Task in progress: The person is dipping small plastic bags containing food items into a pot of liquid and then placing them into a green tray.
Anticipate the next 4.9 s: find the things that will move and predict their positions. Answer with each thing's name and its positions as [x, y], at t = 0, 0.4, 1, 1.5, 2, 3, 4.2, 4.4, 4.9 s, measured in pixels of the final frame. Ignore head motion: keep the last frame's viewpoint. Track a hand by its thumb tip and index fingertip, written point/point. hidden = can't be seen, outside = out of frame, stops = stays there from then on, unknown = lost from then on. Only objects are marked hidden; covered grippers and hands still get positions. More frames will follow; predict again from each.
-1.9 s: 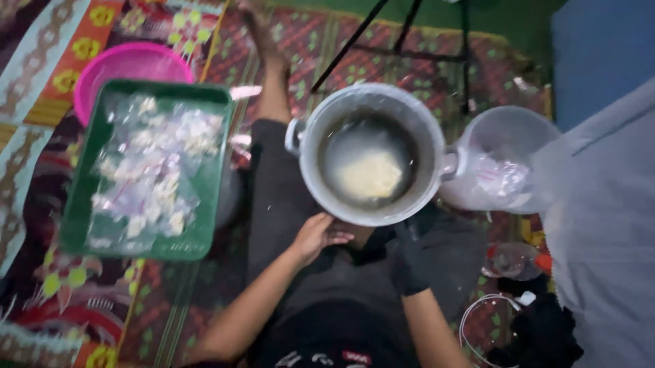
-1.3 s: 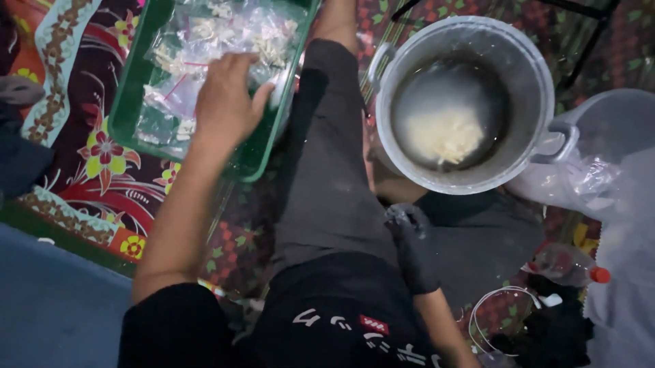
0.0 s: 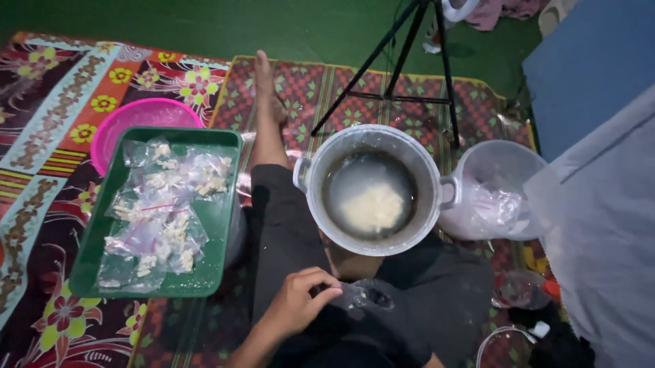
small zip bag of pale food: [348, 294] [340, 270] [348, 288] [352, 289] [343, 283] [361, 287] [392, 184] [410, 187] hidden
left hand: [337, 293]/[336, 289] [340, 289]/[342, 285] [350, 293]/[345, 297] [350, 299]/[346, 303] [340, 289]/[338, 293] [343, 291]/[340, 287] [350, 295]/[347, 291] [344, 293]/[342, 287] [263, 254]/[258, 249]
right hand: [361, 301]/[354, 292] [356, 296]/[360, 287] [361, 296]/[361, 292] [359, 297]/[357, 290] [352, 300]/[354, 294] [390, 328]/[384, 298] [403, 183]/[411, 175] [435, 191]/[443, 187] [501, 238]/[502, 227]

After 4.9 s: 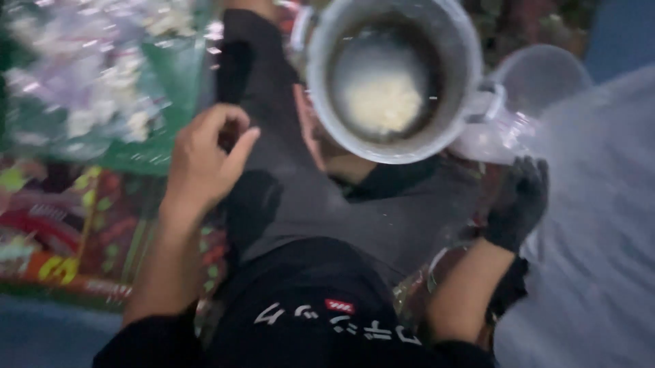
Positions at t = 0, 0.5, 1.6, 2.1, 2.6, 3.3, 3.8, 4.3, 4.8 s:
small zip bag of pale food: hidden hidden [350, 204] [354, 195] [352, 199] [344, 192] [335, 190] [340, 199] [464, 113]
left hand: [250, 137]/[244, 129] [158, 112]/[127, 82] [328, 175]/[334, 160] [337, 202]/[346, 184] [342, 199]/[343, 196] [339, 205]/[334, 209] [326, 196]/[327, 188] [330, 199]/[329, 193] [298, 164]/[297, 148]
right hand: [516, 171]/[522, 159] [441, 192]/[443, 179] [342, 209]/[349, 172] [353, 199]/[354, 192] [342, 194]/[352, 194] [338, 200]/[344, 189] [331, 207]/[340, 198] [343, 224]/[353, 191] [492, 133]/[499, 125]

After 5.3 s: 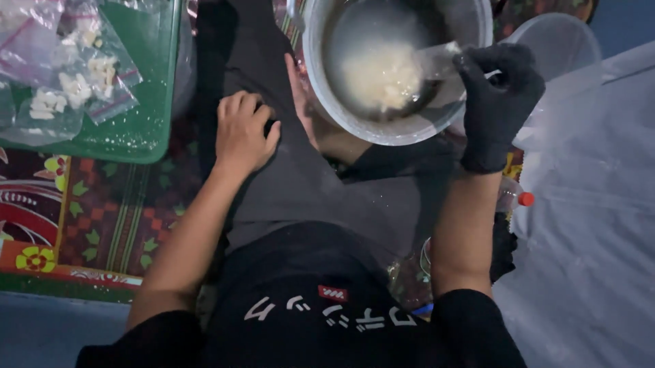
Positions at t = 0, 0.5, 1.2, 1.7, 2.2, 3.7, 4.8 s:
small zip bag of pale food: [436, 61] [443, 51] [445, 58] [407, 38] [435, 44] hidden hidden
small zip bag of pale food: [75, 89] [75, 89] hidden hidden hidden hidden outside
left hand: [277, 124]/[269, 116] [280, 119]/[272, 110] [275, 124]/[267, 108] [277, 139]/[264, 107] [273, 128]/[265, 113] [82, 24]/outside outside
right hand: [454, 67]/[465, 58] [466, 57]/[475, 36] [436, 59]/[443, 43] [399, 78]/[401, 55] [444, 64]/[450, 46] [410, 151]/[399, 164] [359, 187]/[349, 176]

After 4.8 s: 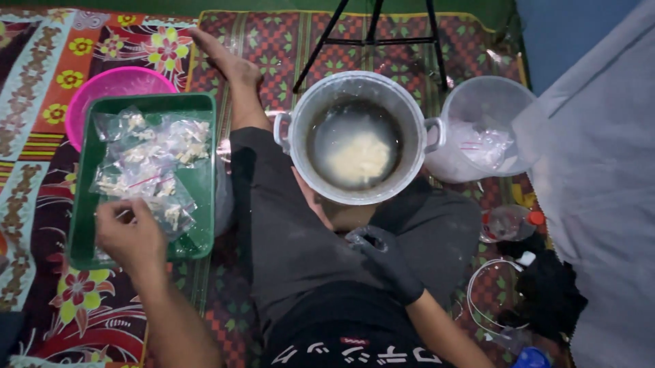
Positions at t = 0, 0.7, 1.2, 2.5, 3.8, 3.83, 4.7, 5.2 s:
small zip bag of pale food: [125, 216] [350, 234] [358, 233] [349, 240] [359, 241] [358, 238] [393, 148] [440, 138]
left hand: [140, 205]/[135, 204] [346, 242]/[344, 226] [342, 235]/[343, 234] [348, 250]/[347, 254] [343, 242]/[340, 234] [343, 240]/[340, 232] [299, 218]/[283, 198] [286, 235]/[252, 226]
right hand: [359, 244]/[351, 239] [368, 242]/[365, 224] [371, 237]/[376, 221] [356, 251]/[355, 246] [380, 240]/[382, 229] [382, 237]/[384, 226] [406, 144]/[406, 135] [468, 144]/[468, 139]

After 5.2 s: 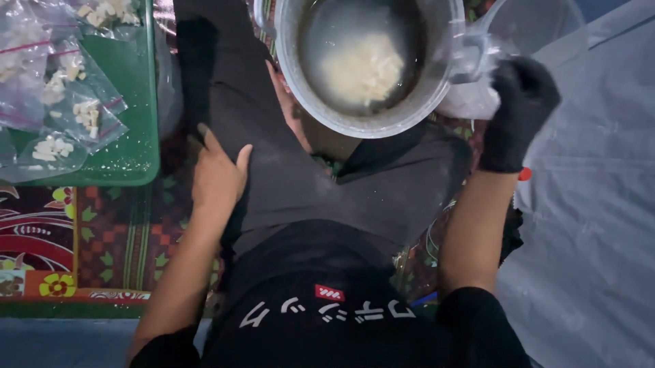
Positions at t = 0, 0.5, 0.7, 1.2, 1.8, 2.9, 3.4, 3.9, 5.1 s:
small zip bag of pale food: [87, 112] [87, 112] [87, 112] [101, 123] [212, 122] [339, 163] [340, 176] [329, 174] [395, 57]
left hand: [248, 148]/[200, 129] [181, 136]/[174, 131] [91, 131]/[59, 98] [111, 136]/[108, 132] [200, 133]/[191, 113] [319, 178]/[320, 174] [328, 182]/[323, 184] [315, 184]/[310, 174] [329, 185]/[325, 171]
right hand: [505, 75]/[507, 68] [512, 126]/[517, 123] [477, 146]/[478, 138] [398, 157]/[396, 148] [317, 193]/[307, 145] [327, 176]/[335, 165] [327, 176]/[329, 168] [326, 184]/[326, 175] [413, 69]/[431, 57]

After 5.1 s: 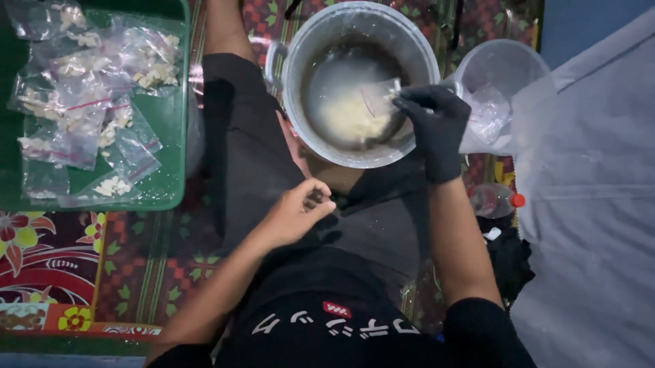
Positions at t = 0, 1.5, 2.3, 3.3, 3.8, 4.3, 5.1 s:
small zip bag of pale food: [380, 97] [367, 105] [369, 105] [368, 109] [366, 111] [372, 107] hidden
left hand: [331, 207]/[327, 195] [351, 107]/[354, 105] [354, 115]/[361, 102] [359, 117]/[374, 78] [347, 127]/[375, 77] [358, 124]/[370, 68] [159, 148]/[133, 111]
right hand: [396, 106]/[409, 96] [383, 116]/[382, 94] [384, 115]/[384, 96] [383, 119]/[381, 96] [379, 120]/[378, 99] [390, 119]/[392, 97] [492, 150]/[498, 143]

